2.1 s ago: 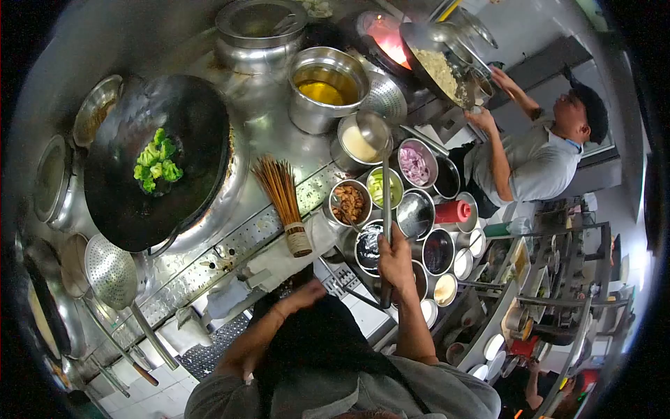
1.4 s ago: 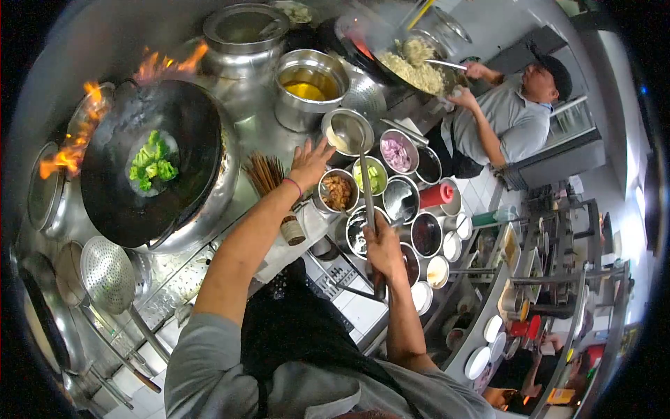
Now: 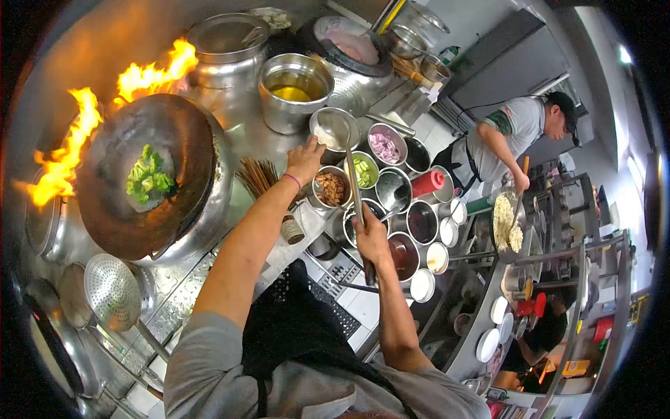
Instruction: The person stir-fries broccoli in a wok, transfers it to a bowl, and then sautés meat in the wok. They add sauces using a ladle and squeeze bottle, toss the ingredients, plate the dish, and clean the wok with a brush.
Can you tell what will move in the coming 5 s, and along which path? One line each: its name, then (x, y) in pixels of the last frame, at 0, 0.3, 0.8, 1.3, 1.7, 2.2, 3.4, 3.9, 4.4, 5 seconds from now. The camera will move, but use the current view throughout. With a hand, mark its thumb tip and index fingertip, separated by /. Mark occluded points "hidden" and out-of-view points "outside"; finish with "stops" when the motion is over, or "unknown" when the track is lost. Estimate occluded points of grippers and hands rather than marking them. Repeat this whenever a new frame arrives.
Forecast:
long steel ladle with wooden handle: (352, 173) (351, 172) (350, 172) (350, 171) (361, 167) (368, 167) (151, 201) (172, 186) (204, 197) (168, 184)
large black wok: (144, 176) (144, 176) (144, 176) (144, 176) (144, 176) (144, 176) (141, 183) (143, 195) (149, 210) (138, 200)
broccoli florets: (149, 175) (149, 175) (149, 175) (149, 175) (149, 175) (149, 175) (149, 175) (161, 188) (170, 202) (121, 165)
left hand: (315, 159)/(324, 148) (314, 159)/(324, 147) (315, 158)/(323, 148) (312, 161)/(324, 146) (312, 161)/(323, 148) (307, 168)/(320, 146) (173, 221)/(174, 230) (186, 238)/(184, 249) (195, 257)/(195, 261) (194, 255)/(196, 263)
right hand: (355, 220)/(362, 202) (354, 218)/(361, 201) (352, 222)/(356, 206) (350, 215)/(356, 198) (361, 210)/(360, 199) (374, 198)/(368, 199) (177, 228)/(173, 214) (217, 208)/(207, 189) (298, 217)/(272, 196) (238, 201)/(219, 182)

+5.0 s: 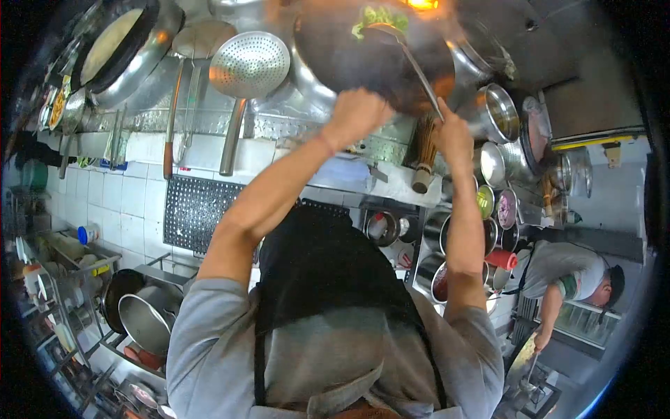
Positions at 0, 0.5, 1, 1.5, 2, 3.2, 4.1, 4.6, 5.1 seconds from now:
long steel ladle with wooden handle: (415, 65) (418, 101) (384, 62) (412, 97) (410, 114) (397, 98) (436, 75) (375, 93) (432, 107)
broccoli florets: (380, 21) (366, 42) (365, 45) (375, 52) (370, 45) (362, 47) (369, 37) (343, 56) (399, 76)
small white cloth: hidden hidden (286, 152) (295, 120) (350, 80) (350, 80) (345, 84) (341, 111) (340, 104)
left hand: (387, 110)/(374, 116) (318, 118)/(307, 88) (301, 163)/(279, 145) (285, 111)/(303, 106) (345, 57)/(355, 69) (360, 75)/(359, 79) (352, 73)/(354, 80) (350, 99)/(351, 107) (347, 92)/(347, 99)
right hand: (440, 123)/(441, 102) (410, 161)/(424, 141) (410, 116)/(409, 91) (407, 160)/(414, 145) (419, 175)/(428, 154) (421, 156)/(424, 130) (439, 91)/(435, 100) (400, 106)/(376, 102) (454, 111)/(435, 114)

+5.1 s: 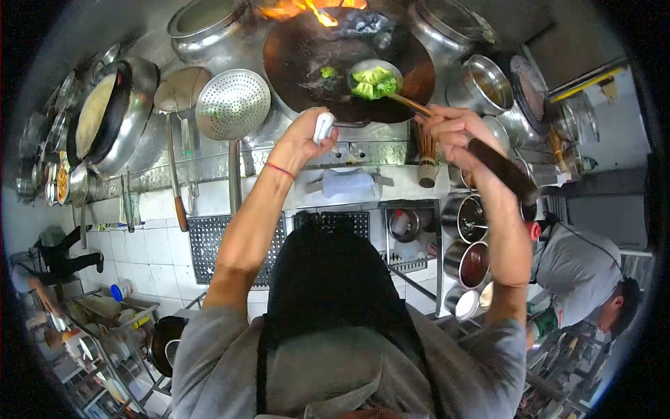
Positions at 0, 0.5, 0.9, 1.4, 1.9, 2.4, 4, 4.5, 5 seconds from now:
long steel ladle with wooden handle: (414, 106) (400, 97) (394, 115) (439, 346) outside outside (411, 302) (514, 125) (504, 112)
large black wok: (348, 67) (370, 63) (364, 80) (357, 50) (383, 73) hidden (347, 49) stops
broccoli florets: (374, 83) (355, 56) (379, 48) (499, 315) outside outside hidden hidden hidden
small white cloth: (323, 127) (305, 137) (298, 138) (307, 82) hidden hidden (337, 105) (288, 184) (286, 190)
left hand: (329, 110)/(331, 118) (312, 136)/(315, 121) (306, 141)/(308, 140) (318, 75)/(328, 82) (406, 102)/(409, 110) (467, 194)/(465, 197) (333, 92)/(339, 99) (298, 193)/(282, 169) (372, 206)/(370, 202)
right hand: (437, 103)/(419, 112) (441, 118)/(417, 119) (417, 161)/(394, 147) (411, 360)/(415, 352) outside outside (354, 326)/(359, 324) (468, 192)/(476, 175) (500, 137)/(497, 135)

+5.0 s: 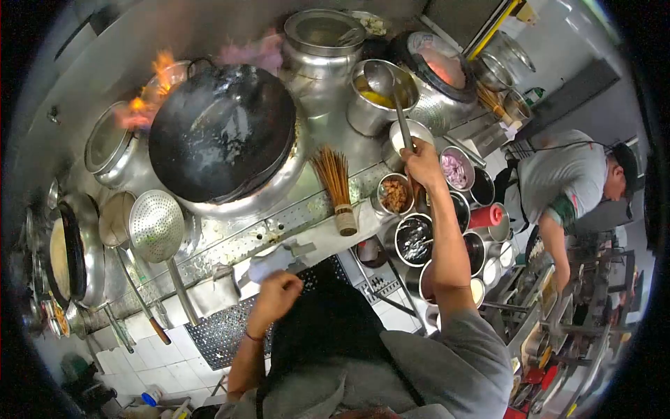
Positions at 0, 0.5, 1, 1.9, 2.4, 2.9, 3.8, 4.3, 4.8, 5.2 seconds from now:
long steel ladle with wooden handle: (401, 117) (422, 107) (296, 134) hidden hidden (265, 148) (295, 144) (279, 163) (192, 277) outside
shallow steel bowl: outside outside outside outside outside (202, 391) (175, 122) (154, 167) outside outside
pieces of meat: hidden hidden hidden outside outside (197, 366) (222, 151) stops
left hand: (294, 284)/(292, 280) (290, 318)/(285, 315) (292, 382)/(289, 381) outside outside (223, 400)/(218, 397) (179, 149)/(178, 147) (174, 175)/(167, 173) outside outside
right hand: (405, 148)/(403, 146) (439, 142)/(437, 149) (315, 170)/(311, 162) (173, 334)/(165, 323) (258, 179)/(253, 163) (319, 193)/(313, 171) (349, 204)/(340, 178) (325, 209)/(321, 190) (225, 307)/(207, 287) outside

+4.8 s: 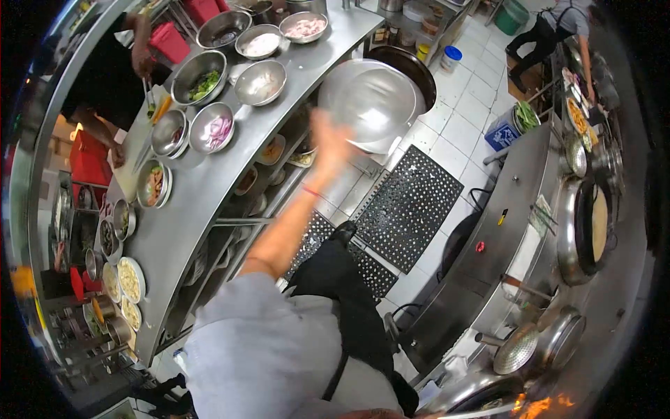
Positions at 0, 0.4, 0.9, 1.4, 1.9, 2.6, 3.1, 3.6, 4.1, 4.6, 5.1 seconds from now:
long steel ladle with wooden handle: (482, 412) (408, 125) (372, 117) (380, 123) (517, 292) outside outside outside outside outside (310, 418)
large black wok: (490, 401) (490, 401) (490, 401) (490, 401) (490, 401) (482, 415) (478, 416) stops
shallow steel bowl: (368, 105) (258, 77) (258, 84) (258, 84) hidden hidden hidden hidden hidden hidden hidden
left hand: (357, 132)/(350, 118) (252, 98)/(244, 101) (274, 150)/(268, 141) (306, 176)/(301, 168) (417, 247)/(416, 246) outside outside outside outside/(462, 417) outside (439, 416)/outside
right hand: (459, 385)/(472, 385) (413, 161)/(412, 163) (373, 129)/(374, 134) (386, 136)/(385, 140) (484, 336)/(479, 337) outside outside outside (415, 414)/(416, 418) outside (303, 398)/(297, 401)

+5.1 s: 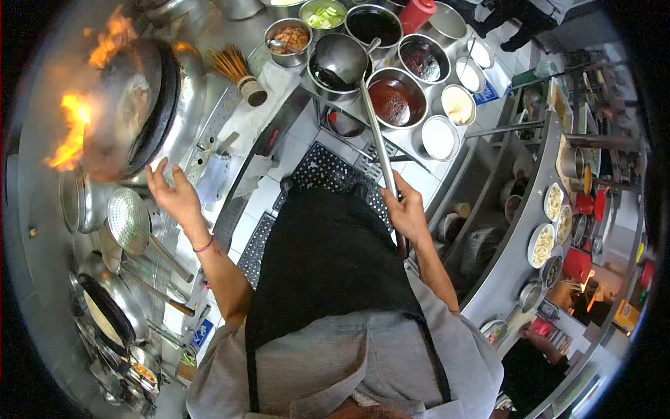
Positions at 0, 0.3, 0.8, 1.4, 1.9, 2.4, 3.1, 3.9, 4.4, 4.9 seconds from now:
long steel ladle with wooden handle: (373, 124) (378, 119) (289, 40) (136, 107) (131, 130) (263, 108) (385, 102) (427, 112) (436, 100) (442, 88)
small metal spoon: hidden hidden hidden hidden hidden (468, 47) (472, 106) (491, 77) (518, 86) (482, 59)
left hand: (174, 168)/(163, 159) (167, 181)/(157, 174) (153, 206)/(148, 200) (134, 224)/(133, 217) (160, 143)/(155, 127) (259, 181)/(262, 154) (375, 157)/(371, 140) (414, 148)/(415, 138) (432, 122)/(433, 117) (438, 119)/(435, 111)
right hand: (384, 190)/(391, 169) (389, 190)/(386, 175) (334, 150)/(331, 129) (189, 129)/(174, 111) (206, 178)/(196, 155) (465, 48)/(467, 52) (483, 112)/(480, 110) (503, 88)/(499, 84) (526, 89)/(520, 84) (492, 63)/(489, 61)

